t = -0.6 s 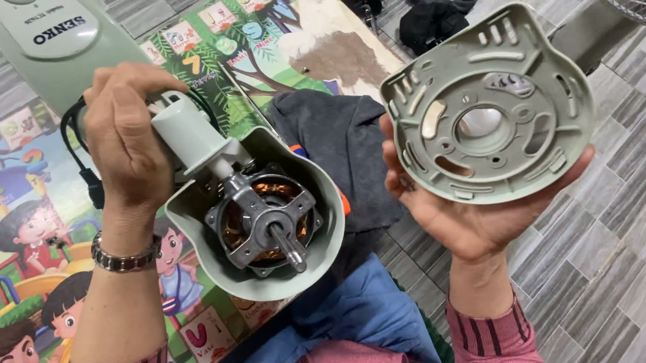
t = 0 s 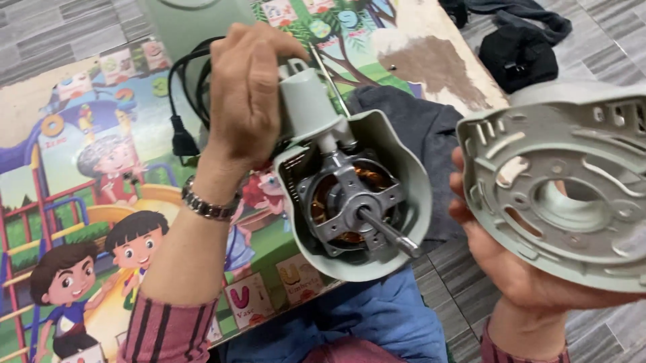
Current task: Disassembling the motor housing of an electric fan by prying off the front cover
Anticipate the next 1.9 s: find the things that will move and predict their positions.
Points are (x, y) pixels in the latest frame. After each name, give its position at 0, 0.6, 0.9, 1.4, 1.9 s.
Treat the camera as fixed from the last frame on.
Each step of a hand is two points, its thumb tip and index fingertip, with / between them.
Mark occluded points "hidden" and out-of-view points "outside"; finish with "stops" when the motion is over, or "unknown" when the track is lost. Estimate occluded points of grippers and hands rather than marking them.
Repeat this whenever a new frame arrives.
pale green round motor front cover: (560, 192) (561, 171) stops
left hand: (269, 47)/(308, 65) (282, 40)/(318, 59) (280, 42)/(315, 61) stops
right hand: outside/(536, 132) outside/(522, 118) outside/(531, 107) outside/(525, 111) outside/(540, 109)

